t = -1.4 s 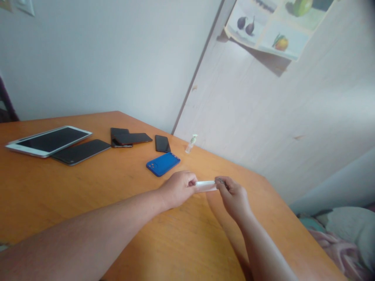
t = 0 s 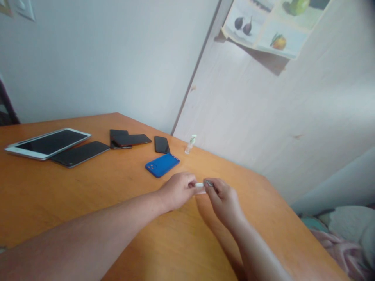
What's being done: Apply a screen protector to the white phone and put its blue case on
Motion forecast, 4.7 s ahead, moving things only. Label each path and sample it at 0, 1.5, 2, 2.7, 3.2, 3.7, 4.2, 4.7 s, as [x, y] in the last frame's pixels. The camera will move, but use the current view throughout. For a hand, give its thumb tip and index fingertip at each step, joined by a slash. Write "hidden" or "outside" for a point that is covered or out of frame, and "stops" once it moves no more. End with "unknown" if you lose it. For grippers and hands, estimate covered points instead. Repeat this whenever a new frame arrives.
white phone: [202, 188] [205, 188] [207, 188] [206, 189] [206, 189] [209, 188] [210, 189] [206, 190]
small white cleaning wipe: [207, 183] [213, 182] [226, 181] [214, 182] [218, 182] [228, 181] [229, 183] [225, 187]
right hand: [209, 185]/[203, 186] [213, 183]/[209, 183] [226, 180]/[223, 185] [214, 184]/[210, 184] [217, 183]/[213, 184] [226, 180]/[224, 186] [228, 182]/[228, 190] [221, 188]/[222, 194]

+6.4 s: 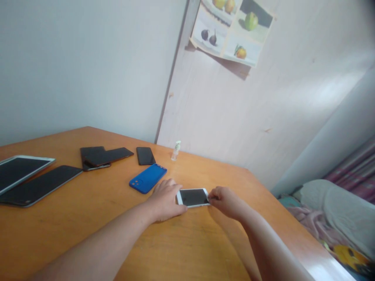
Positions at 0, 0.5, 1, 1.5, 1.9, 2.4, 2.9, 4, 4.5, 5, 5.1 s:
small white cleaning wipe: [210, 196] [210, 197] [208, 192] [204, 187] [212, 200] [208, 196] [201, 197] [197, 197] [201, 190] [194, 194] [184, 206]
left hand: [185, 209]/[183, 192] [187, 208]/[185, 193] [187, 209]/[185, 193] [186, 209]/[185, 194] [187, 209]/[185, 194] [192, 215]/[183, 197] [194, 217]/[184, 202] [193, 216]/[185, 201] [192, 217]/[186, 201] [189, 214]/[185, 189] [188, 212]/[185, 187]
right hand: [213, 201]/[210, 205] [212, 198]/[209, 202] [210, 195]/[208, 196] [207, 189]/[205, 192] [214, 203]/[212, 205] [210, 199]/[208, 201] [204, 201]/[198, 203] [200, 203]/[193, 194] [201, 196]/[198, 188] [195, 199]/[190, 189] [189, 208]/[181, 196]

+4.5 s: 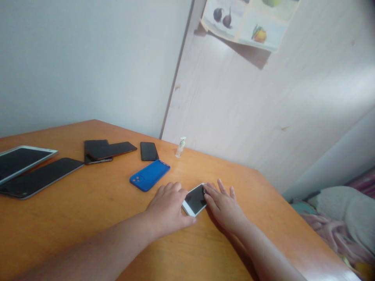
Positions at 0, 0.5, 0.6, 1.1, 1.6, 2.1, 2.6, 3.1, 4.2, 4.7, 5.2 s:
small white cleaning wipe: [206, 191] [198, 195] [187, 209] [190, 202] [205, 200] [213, 203] [205, 209] [196, 217] [210, 199] [202, 205] [205, 200]
left hand: [195, 221]/[189, 202] [192, 217]/[189, 189] [191, 214]/[189, 187] [192, 216]/[189, 185] [194, 220]/[189, 194] [194, 219]/[184, 202] stops
right hand: [205, 198]/[202, 188] [198, 201]/[194, 189] [192, 211]/[184, 197] [194, 207]/[187, 195] [206, 214]/[202, 198] [215, 216]/[209, 200] [210, 222]/[199, 206] [206, 229]/[192, 213] [209, 209]/[205, 197] [204, 215]/[197, 200] [200, 220]/[191, 203]

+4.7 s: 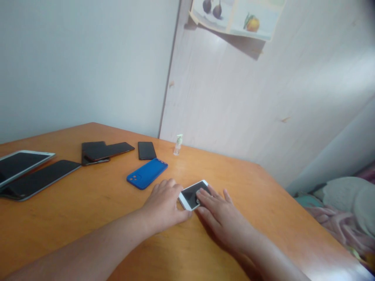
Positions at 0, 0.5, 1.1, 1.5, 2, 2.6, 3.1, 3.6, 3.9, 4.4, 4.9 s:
white phone: [195, 194] [196, 194] [195, 197] [192, 201] [198, 203] [200, 201] [197, 199] stops
small white cleaning wipe: [199, 201] [202, 196] [205, 191] [196, 206] [193, 208] [194, 210] [197, 215] [199, 210] [203, 201] [209, 209] [210, 211]
left hand: [190, 212]/[183, 199] [190, 211]/[183, 199] [190, 215]/[185, 199] [184, 216]/[182, 203] [180, 197]/[189, 189] [191, 216]/[198, 212] [203, 246]/[199, 210] [207, 245]/[200, 205] [213, 235]/[202, 199] [221, 246]/[207, 203] [223, 251]/[209, 206]
right hand: [200, 209]/[194, 196] [196, 215]/[188, 199] [206, 198]/[203, 186] [204, 199]/[195, 193] [213, 219]/[206, 191] [214, 222]/[208, 204] stops

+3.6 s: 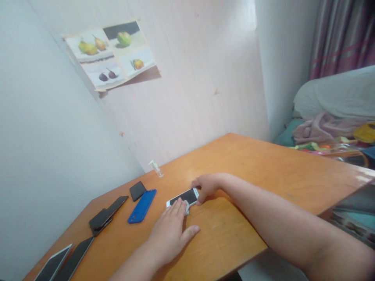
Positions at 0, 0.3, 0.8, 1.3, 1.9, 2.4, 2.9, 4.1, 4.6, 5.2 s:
small white cleaning wipe: [186, 207] [187, 198] [192, 201] [193, 202] [194, 196] hidden hidden [178, 202] [177, 202] [175, 203]
left hand: [198, 226]/[188, 202] [201, 217]/[188, 197] [207, 220]/[192, 197] [208, 222]/[194, 198] [208, 211]/[196, 191] [211, 209]/[195, 189] [207, 215]/[190, 195] [195, 226]/[181, 203] [193, 225]/[178, 203] [191, 222]/[176, 203]

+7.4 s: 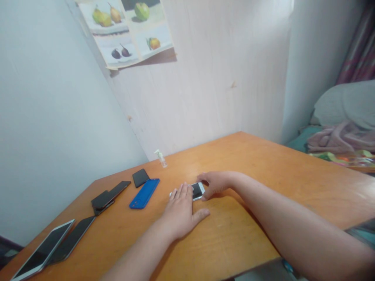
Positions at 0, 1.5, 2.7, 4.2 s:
white phone: [191, 192] [188, 193] [187, 194] [170, 201]
left hand: [210, 213]/[192, 189] [215, 215]/[196, 187] [219, 222]/[203, 189] [175, 211]/[169, 197]
right hand: [205, 203]/[200, 190] [205, 202]/[200, 189] [207, 202]/[201, 187] [182, 209]/[178, 196]

